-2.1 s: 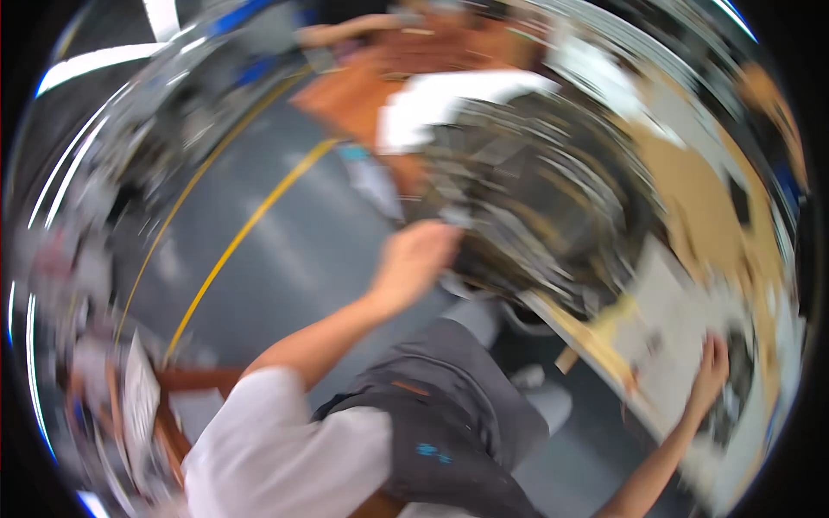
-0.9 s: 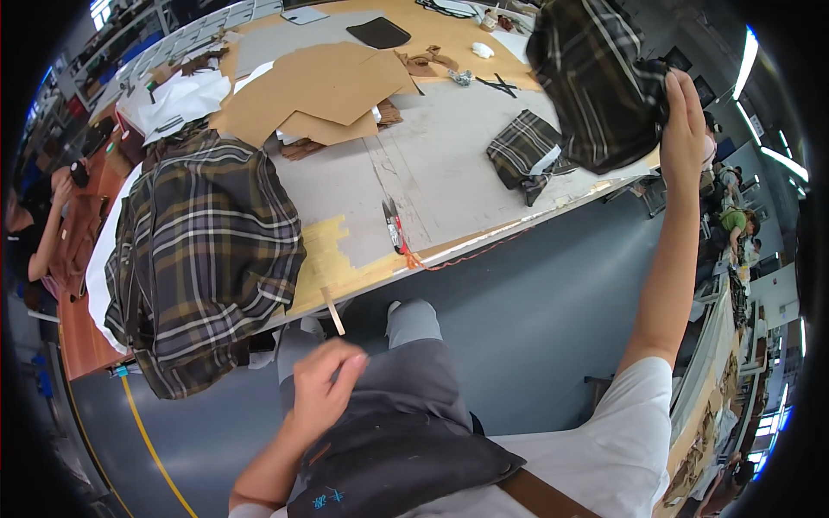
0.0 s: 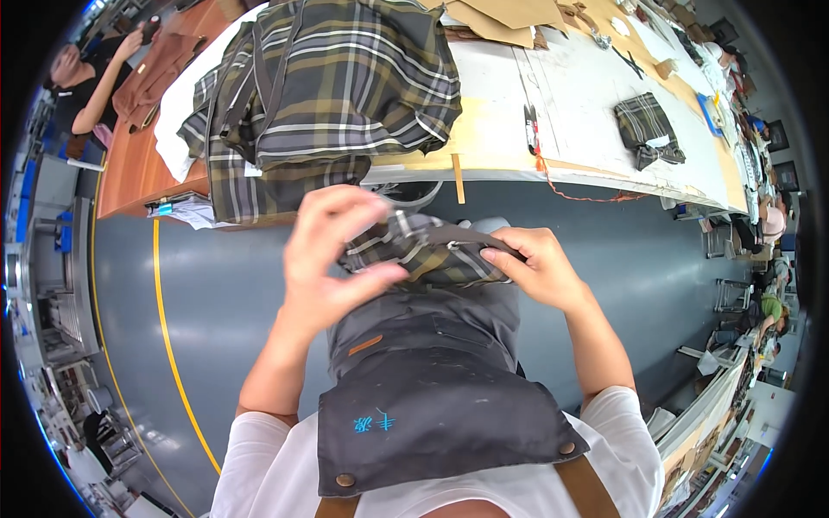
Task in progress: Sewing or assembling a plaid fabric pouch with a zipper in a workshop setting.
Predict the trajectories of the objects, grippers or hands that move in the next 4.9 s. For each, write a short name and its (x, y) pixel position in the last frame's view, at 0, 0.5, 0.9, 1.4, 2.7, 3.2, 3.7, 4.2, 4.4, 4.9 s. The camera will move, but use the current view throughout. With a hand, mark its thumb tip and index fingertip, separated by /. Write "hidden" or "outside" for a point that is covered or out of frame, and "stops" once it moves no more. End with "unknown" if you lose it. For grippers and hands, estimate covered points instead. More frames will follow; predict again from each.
small plaid zipper pouch: (427, 253) (423, 263) (416, 253) (422, 265) (476, 265) (459, 262) (431, 281) (422, 272) stops
left hand: (393, 257)/(382, 209) (428, 269)/(425, 259) (427, 267)/(418, 254) (431, 272)/(420, 258) (457, 263)/(448, 243) (453, 282)/(469, 258) (461, 296)/(481, 286) (460, 292)/(483, 288) (459, 290)/(482, 287) (441, 278)/(476, 271)
right hand: (486, 255)/(486, 252) (455, 265)/(451, 238) (446, 262)/(442, 239) (453, 267)/(453, 249) (463, 273)/(478, 254) (469, 268)/(482, 225) (465, 301)/(463, 253) (459, 310)/(459, 255) (461, 308)/(463, 249) (477, 270)/(463, 250)

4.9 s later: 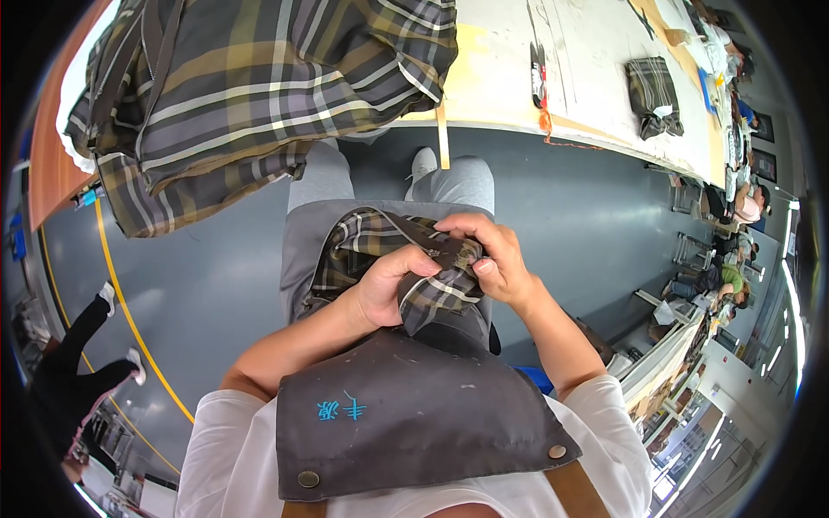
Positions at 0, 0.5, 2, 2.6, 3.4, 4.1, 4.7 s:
small plaid zipper pouch: (395, 255) (396, 253) (412, 220) (424, 214) (426, 208) (435, 209) (433, 209)
left hand: (420, 264)/(461, 251) (430, 256)/(464, 244) (410, 180)/(425, 181) (433, 173)/(441, 171) (439, 146)/(444, 147) (433, 133)/(438, 141) (433, 132)/(440, 136)
right hand: (469, 267)/(446, 227) (463, 244)/(442, 224) (461, 167)/(457, 169) (468, 187)/(472, 190) (446, 198)/(455, 195) (456, 152)/(455, 151) (448, 149)/(457, 139)

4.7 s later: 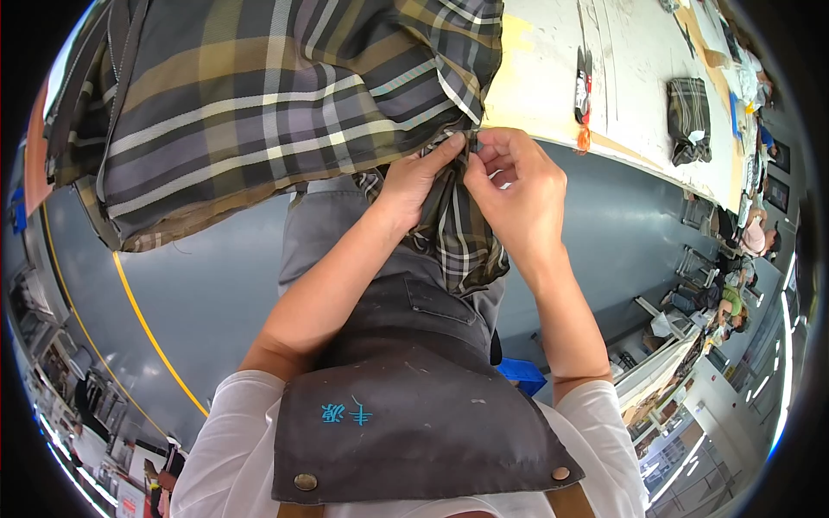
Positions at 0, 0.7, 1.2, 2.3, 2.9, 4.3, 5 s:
small plaid zipper pouch: (451, 220) (452, 220) (455, 219) (473, 224) (468, 222) (458, 208) (446, 213)
left hand: (458, 133)/(465, 136) (459, 135)/(463, 133) (460, 135)/(460, 135) (466, 166)/(461, 162) (465, 157)/(463, 157) (444, 150)/(429, 138) (454, 141)/(464, 144)
right hand: (475, 157)/(486, 146) (477, 160)/(485, 154) (481, 159)/(485, 152) (489, 154)/(485, 153) (483, 157)/(484, 153) (484, 136)/(482, 141) (470, 173)/(487, 158)

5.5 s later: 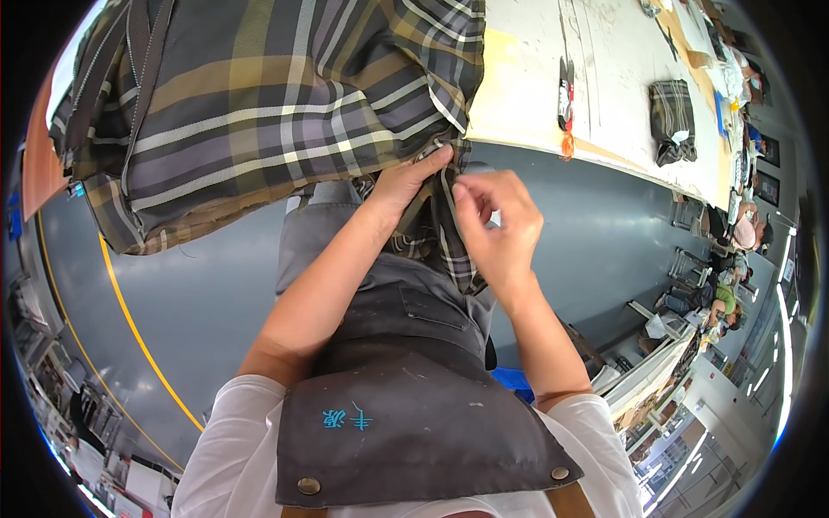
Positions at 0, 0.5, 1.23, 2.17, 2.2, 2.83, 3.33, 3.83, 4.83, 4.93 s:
small plaid zipper pouch: (437, 223) (449, 222) (442, 222) (460, 228) (460, 227) (460, 228) (461, 226) (449, 223) (455, 234) (453, 234)
left hand: (446, 148)/(452, 150) (445, 148)/(451, 151) (446, 148)/(453, 149) (455, 167)/(438, 158) (462, 166)/(445, 159) (453, 154)/(446, 156) (449, 151)/(446, 160) (439, 158)/(447, 147) (452, 151)/(462, 157) (450, 149)/(461, 151)
right hand: (460, 189)/(466, 180) (470, 161)/(473, 168) (467, 149)/(474, 153) (470, 147)/(469, 148) stops

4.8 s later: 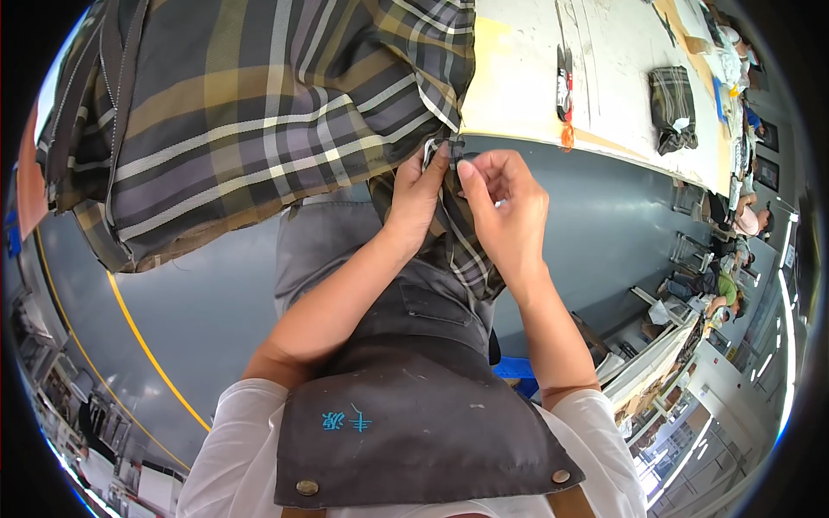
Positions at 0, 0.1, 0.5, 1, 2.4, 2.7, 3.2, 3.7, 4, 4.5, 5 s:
small plaid zipper pouch: (453, 231) (452, 231) (452, 231) (452, 229) (455, 225) (456, 221) (450, 266) (457, 315) (473, 313) (499, 333) (520, 353)
left hand: (447, 146)/(458, 151) (445, 143)/(456, 145) (443, 141)/(455, 146) (444, 142)/(456, 144) (444, 137)/(451, 131) (444, 136)/(451, 132) (441, 220)/(446, 215) (437, 317)/(441, 303) (444, 325)/(447, 317) (446, 354)/(460, 364) (453, 397)/(465, 401)
right hand: (459, 173)/(472, 176) (462, 159)/(471, 164) (459, 153)/(465, 161) (460, 138)/(467, 151) (441, 136)/(462, 137) (463, 133)/(462, 138) (464, 239)/(479, 218) (469, 321)/(490, 319) (472, 331)/(494, 341) (488, 352)/(502, 354) (503, 375)/(512, 389)

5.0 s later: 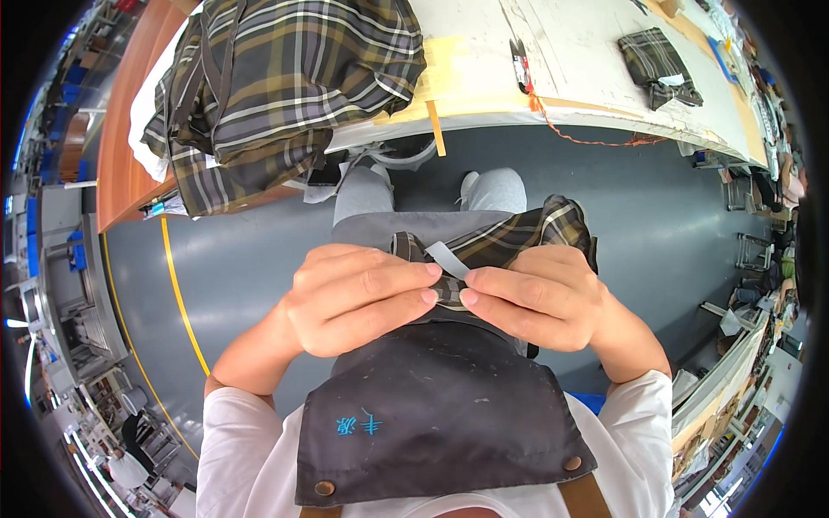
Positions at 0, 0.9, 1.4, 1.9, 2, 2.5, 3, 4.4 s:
small plaid zipper pouch: (482, 251) (461, 283) (479, 250) (487, 238) (486, 233) (486, 235) (502, 243) (517, 63)
left hand: (423, 301)/(424, 289) (419, 290)/(396, 283) (433, 243)/(435, 227) (455, 202)/(459, 184) (457, 191)/(461, 165) (473, 166)/(480, 177) (473, 211)/(475, 186) (453, 17)/(478, 23)
right hand: (482, 293)/(481, 292) (492, 289)/(493, 275) (490, 270)/(483, 262) (489, 223)/(489, 218) (490, 220)/(490, 215) (501, 211)/(491, 200) (518, 209)/(510, 208) (517, 241)/(557, 224)

